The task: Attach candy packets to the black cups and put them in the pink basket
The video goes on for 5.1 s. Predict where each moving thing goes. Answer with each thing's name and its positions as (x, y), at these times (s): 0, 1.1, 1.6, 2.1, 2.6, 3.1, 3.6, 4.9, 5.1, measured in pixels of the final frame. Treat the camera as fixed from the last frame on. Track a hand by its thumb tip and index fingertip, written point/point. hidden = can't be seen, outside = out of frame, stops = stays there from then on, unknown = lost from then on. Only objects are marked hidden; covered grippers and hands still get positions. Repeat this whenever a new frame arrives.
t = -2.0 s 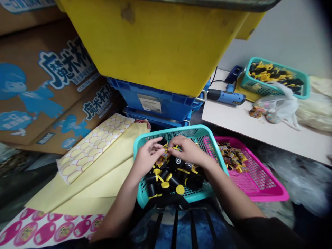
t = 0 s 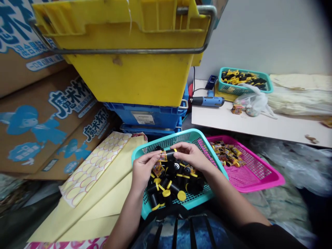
orange candy packet: (162, 156) (208, 146) hidden hidden hidden hidden hidden hidden hidden
black cup with yellow lid: (170, 155) (212, 147) hidden hidden hidden hidden hidden hidden hidden
orange candy packet: (158, 169) hidden (162, 167) (173, 148) (172, 146) (164, 150) (168, 153) (180, 154) (207, 152)
black cup with yellow lid: hidden hidden hidden hidden hidden hidden (179, 147) (180, 155) (206, 153)
left hand: (160, 154)/(159, 152) (185, 149)/(179, 137) (162, 167)/(162, 158) (173, 152)/(169, 149) (170, 145)/(165, 140) (160, 148)/(158, 149) (164, 151)/(162, 150) (187, 162)/(180, 147) (182, 160)/(178, 147)
right hand: (173, 156)/(170, 150) (216, 153)/(214, 144) (192, 149)/(190, 147) (172, 151)/(174, 152) (172, 137)/(173, 146) (178, 160)/(174, 158) (183, 148)/(179, 143) (186, 155)/(177, 151) (212, 147)/(208, 151)

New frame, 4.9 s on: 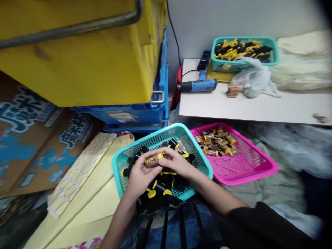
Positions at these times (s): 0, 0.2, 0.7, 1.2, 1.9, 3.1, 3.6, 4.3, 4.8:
orange candy packet: (151, 161) (183, 155) hidden hidden hidden hidden hidden hidden hidden
black cup with yellow lid: (154, 160) (185, 155) hidden hidden hidden hidden hidden hidden hidden
orange candy packet: hidden hidden hidden hidden (156, 164) (144, 164) (146, 164) (147, 171) (218, 146)
black cup with yellow lid: hidden hidden hidden hidden hidden (152, 154) (151, 159) (150, 169) (221, 146)
left hand: (162, 167)/(157, 150) (158, 165)/(156, 149) (142, 160)/(143, 156) (143, 162)/(145, 157) (150, 161)/(149, 163) (139, 163)/(140, 162) (146, 164)/(146, 158) (155, 172)/(153, 163) (150, 163)/(151, 157)
right hand: (158, 162)/(154, 154) (190, 148)/(189, 151) (173, 144)/(172, 144) (179, 146)/(180, 149) (155, 166)/(162, 168) (155, 153)/(154, 147) (153, 164)/(153, 155) (153, 165)/(149, 160) (210, 144)/(213, 135)

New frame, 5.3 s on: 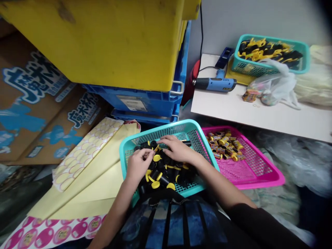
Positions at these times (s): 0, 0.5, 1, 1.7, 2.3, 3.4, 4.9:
orange candy packet: hidden (157, 153) (157, 145) (147, 147) (151, 149) (155, 157) hidden
black cup with yellow lid: hidden hidden hidden (160, 154) (162, 145) (158, 157) hidden
orange candy packet: hidden (147, 163) (147, 163) (147, 163) (147, 163) hidden (155, 157)
left hand: (152, 152)/(154, 153) (149, 151)/(148, 146) (158, 143)/(151, 133) (148, 146)/(144, 141) (148, 146)/(148, 144) (166, 162)/(162, 153) (153, 153)/(149, 144)
right hand: (163, 149)/(156, 142) (159, 147)/(161, 149) (158, 142)/(162, 147) (159, 157)/(153, 151) (165, 146)/(164, 140) (164, 154)/(158, 150) (157, 156)/(159, 155)

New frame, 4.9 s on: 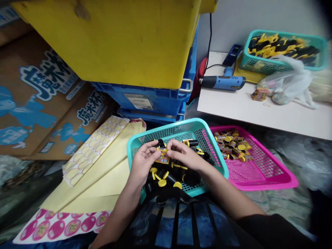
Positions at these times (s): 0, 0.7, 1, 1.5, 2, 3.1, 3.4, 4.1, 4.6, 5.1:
orange candy packet: (163, 156) (157, 142) (154, 145) (155, 150) (159, 149) (190, 146) hidden hidden hidden hidden
black cup with yellow lid: hidden hidden (173, 147) (168, 148) (166, 147) (194, 147) hidden hidden hidden hidden
black cup with yellow lid: hidden hidden hidden hidden hidden hidden hidden (190, 149) (218, 146) (232, 147)
left hand: (161, 151)/(157, 142) (155, 140)/(152, 136) (149, 143)/(149, 141) (150, 146)/(151, 143) (155, 146)/(155, 144) (171, 156)/(169, 141) (175, 155)/(178, 149) (180, 145)/(181, 147) (186, 140)/(187, 141) (193, 145)/(192, 144)
right hand: (165, 154)/(167, 153) (165, 152)/(166, 145) (174, 145)/(170, 139) (172, 150)/(171, 143) (169, 151)/(167, 141) (197, 152)/(200, 140) (224, 143)/(224, 138) (190, 152)/(184, 142) (224, 146)/(209, 140) (232, 144)/(219, 140)

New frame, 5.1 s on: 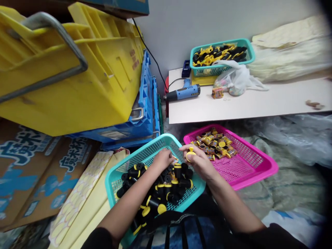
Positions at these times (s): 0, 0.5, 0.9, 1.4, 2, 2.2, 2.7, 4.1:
black cup with yellow lid: (190, 156) (191, 156) (182, 156) (161, 166) (156, 162) (154, 156) (148, 164) (146, 177)
orange candy packet: (174, 161) (172, 160) (158, 161) (142, 171) (133, 170) (132, 170) (132, 172) (132, 180)
left hand: (173, 159)/(172, 158) (167, 159)/(166, 157) (156, 159)/(152, 146) (149, 173)/(142, 153) (136, 167)/(138, 166) (136, 168)/(138, 166) (137, 167)/(141, 165) (153, 181)/(149, 171)
right hand: (187, 154)/(180, 152) (189, 155)/(186, 150) (178, 158)/(175, 150) (147, 167)/(152, 169) (153, 159)/(151, 154) (154, 156)/(153, 148) (149, 165)/(152, 158) (150, 170)/(148, 168)

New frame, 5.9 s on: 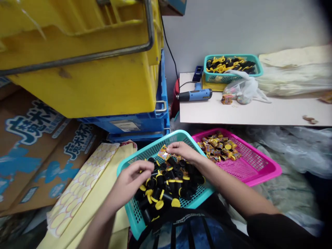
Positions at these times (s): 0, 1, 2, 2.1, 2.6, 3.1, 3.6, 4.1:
orange candy packet: (164, 153) (160, 156) (159, 158) (162, 157) (157, 163) (160, 166) (214, 144) hidden
black cup with yellow lid: hidden hidden (167, 153) (167, 154) (162, 161) (164, 164) (217, 143) hidden
left hand: (150, 165)/(150, 161) (158, 157)/(158, 153) (155, 158)/(155, 156) (158, 158)/(158, 155) (167, 163)/(163, 156) (169, 167)/(165, 160) (176, 152)/(177, 150) (173, 153)/(172, 152)
right hand: (165, 150)/(165, 153) (166, 164)/(164, 157) (169, 153)/(169, 149) (168, 157)/(168, 150) (168, 154)/(158, 154) (167, 160)/(161, 158) (211, 141)/(214, 136) (194, 146)/(192, 145)

